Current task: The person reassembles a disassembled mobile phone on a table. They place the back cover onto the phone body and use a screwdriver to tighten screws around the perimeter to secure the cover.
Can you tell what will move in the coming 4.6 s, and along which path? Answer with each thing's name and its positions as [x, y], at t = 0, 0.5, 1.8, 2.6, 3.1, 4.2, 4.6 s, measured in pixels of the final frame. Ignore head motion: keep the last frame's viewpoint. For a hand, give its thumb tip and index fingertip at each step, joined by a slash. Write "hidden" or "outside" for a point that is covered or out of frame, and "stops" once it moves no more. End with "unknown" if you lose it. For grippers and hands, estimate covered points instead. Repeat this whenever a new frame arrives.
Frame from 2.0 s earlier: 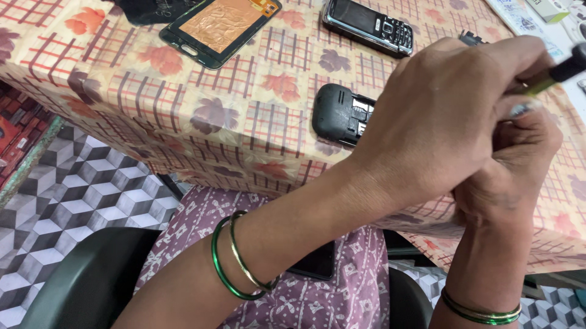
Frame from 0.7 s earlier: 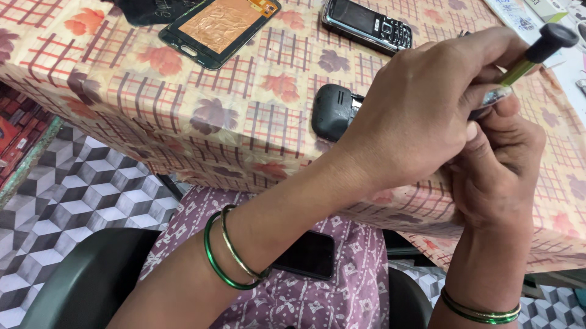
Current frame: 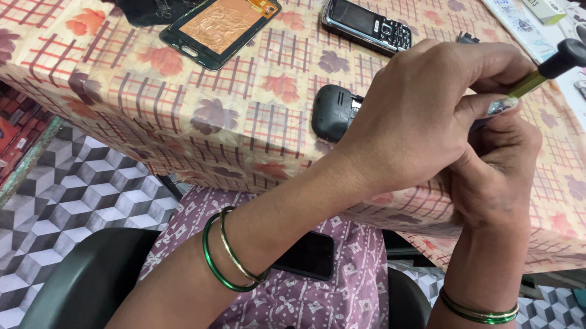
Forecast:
green and black screwdriver: [518, 90] [524, 96] [500, 138] [496, 131] [496, 132] [495, 134] [485, 126]
black phone body with open back: [360, 119] [370, 126] stops
left hand: [507, 93]/[532, 72] [384, 103]/[378, 70] [347, 149]/[355, 100] stops
right hand: [447, 130]/[447, 129] [483, 115]/[463, 127] [447, 148]/[433, 142] [443, 140]/[428, 138] [441, 138]/[428, 136] [438, 140]/[427, 136] [423, 132]/[451, 106]

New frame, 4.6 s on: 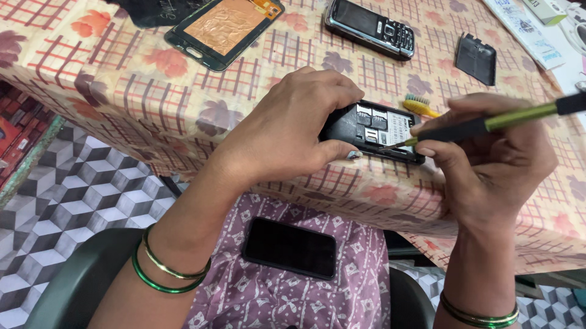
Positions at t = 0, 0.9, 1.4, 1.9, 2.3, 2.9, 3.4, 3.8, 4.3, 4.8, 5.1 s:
green and black screwdriver: [484, 125] [460, 134] [438, 124] [442, 115] [436, 110] [435, 119] [432, 108] [438, 118] [447, 124] [418, 121] [432, 136]
black phone body with open back: [369, 127] [369, 128] [371, 126] [372, 128] [370, 130] [369, 129] [371, 131] [376, 130] [381, 135] [366, 129] [375, 142]
left hand: [349, 149]/[357, 102] [345, 149]/[356, 99] [445, 154]/[422, 108] [443, 127]/[436, 104] [446, 120]/[438, 93] [455, 125]/[448, 96] [441, 113]/[453, 89] [457, 129]/[463, 95] [470, 140]/[477, 98] [436, 126]/[456, 100] [467, 150]/[473, 117]
right hand: [424, 132]/[451, 106] [412, 146]/[430, 126] [394, 139]/[423, 122] [412, 139]/[413, 120] [419, 131]/[413, 128] [414, 141]/[424, 123] [411, 130]/[408, 129] [417, 141]/[421, 116] [428, 137]/[424, 130] [404, 143]/[412, 126] [406, 147]/[415, 133]

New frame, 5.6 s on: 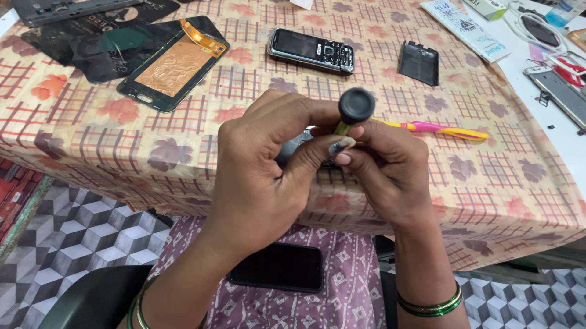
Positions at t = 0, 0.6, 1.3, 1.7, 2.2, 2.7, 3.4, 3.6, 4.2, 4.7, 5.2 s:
green and black screwdriver: [341, 132] [346, 129] [349, 132] [338, 117] [361, 132] [369, 142] [356, 129] [354, 128] [370, 135] [350, 117] [340, 128]
black phone body with open back: [307, 143] [307, 143] [308, 148] [317, 148] [310, 146] [321, 145] [309, 142] [310, 142] [317, 152] [321, 146] [311, 144]
left hand: [344, 134]/[347, 122] [343, 136]/[348, 117] [348, 142]/[352, 120] [331, 126]/[342, 101] [360, 142]/[353, 124] [375, 144]/[349, 137] [368, 134]/[341, 123] [363, 136]/[333, 122] [368, 145]/[365, 120] [343, 127]/[352, 106] [356, 132]/[341, 115]
right hand: [339, 149]/[342, 129] [340, 151]/[341, 133] [335, 158]/[344, 127] [342, 146]/[339, 125] [329, 158]/[329, 125] [326, 160]/[350, 142] [349, 141]/[350, 154] [351, 147]/[345, 154] [348, 150]/[349, 141] [354, 145]/[356, 124] [341, 146]/[349, 131]

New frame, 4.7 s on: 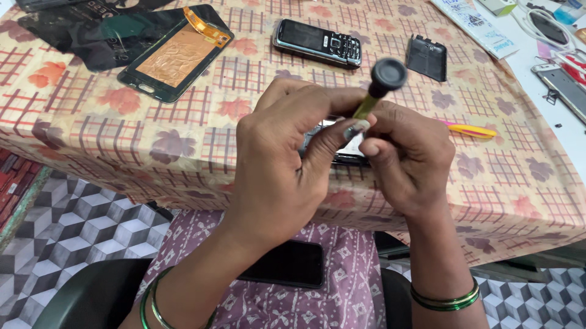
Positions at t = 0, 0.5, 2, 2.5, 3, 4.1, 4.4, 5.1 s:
green and black screwdriver: [361, 113] [350, 125] [364, 120] [353, 110] [418, 80] [439, 132] [417, 128] [408, 135]
left hand: [357, 123]/[367, 102] [370, 129]/[355, 110] [371, 144]/[366, 109] [345, 121]/[357, 97] [326, 111]/[340, 85] [309, 163]/[325, 117] stops
right hand: [362, 142]/[364, 121] [349, 143]/[358, 128] [358, 140]/[358, 132] [341, 142]/[352, 117] [385, 117]/[390, 119] [400, 140]/[399, 128] [378, 138]/[380, 121] [371, 149]/[371, 134]

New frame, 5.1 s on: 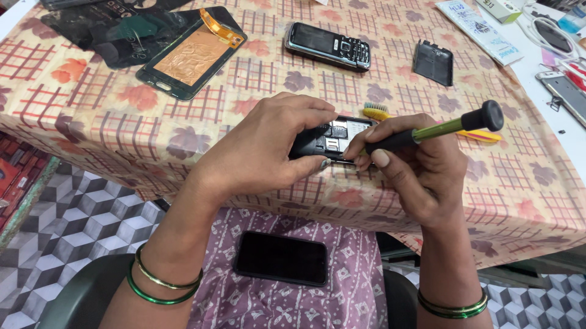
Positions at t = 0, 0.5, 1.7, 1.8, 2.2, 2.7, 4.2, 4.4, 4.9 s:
green and black screwdriver: [416, 136] [408, 132] [371, 126] [361, 131] [367, 125] [361, 105] [439, 135] [442, 137] [453, 112]
left hand: [319, 161]/[333, 119] [318, 161]/[332, 120] [363, 166]/[340, 102] [365, 164]/[339, 108] [372, 155]/[364, 127] [358, 127]/[363, 103] [324, 161]/[322, 104] [322, 163]/[320, 106] [323, 164]/[321, 111]
right hand: [379, 149]/[379, 134] [370, 149]/[372, 130] [349, 148]/[358, 137] [346, 148]/[358, 141] [343, 152]/[352, 138] [358, 136]/[355, 123] [395, 117]/[399, 108] [403, 115]/[416, 106] [413, 106]/[415, 117]

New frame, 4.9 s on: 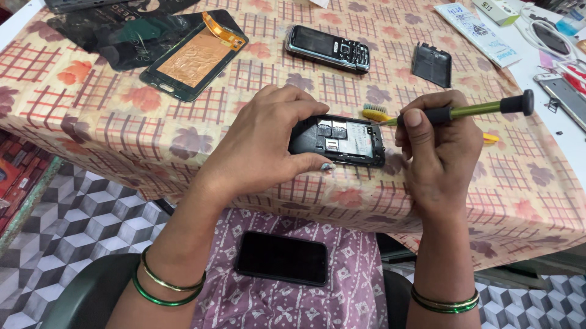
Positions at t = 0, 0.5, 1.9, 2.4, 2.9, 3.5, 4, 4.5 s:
green and black screwdriver: [451, 113] [451, 119] [460, 111] [452, 118] [453, 115] [449, 112] [443, 110] [435, 97]
black phone body with open back: [336, 139] [333, 132] stops
left hand: [322, 166]/[320, 113] [312, 160]/[333, 96] [310, 152]/[317, 87] [312, 153]/[316, 89] [315, 154]/[315, 94] stops
right hand: [410, 108]/[413, 119] [413, 108]/[411, 113] [435, 110]/[417, 132] [422, 118]/[408, 133] [421, 115]/[409, 134] [421, 113]/[410, 135] [401, 121]/[402, 116] [413, 108]/[413, 71]

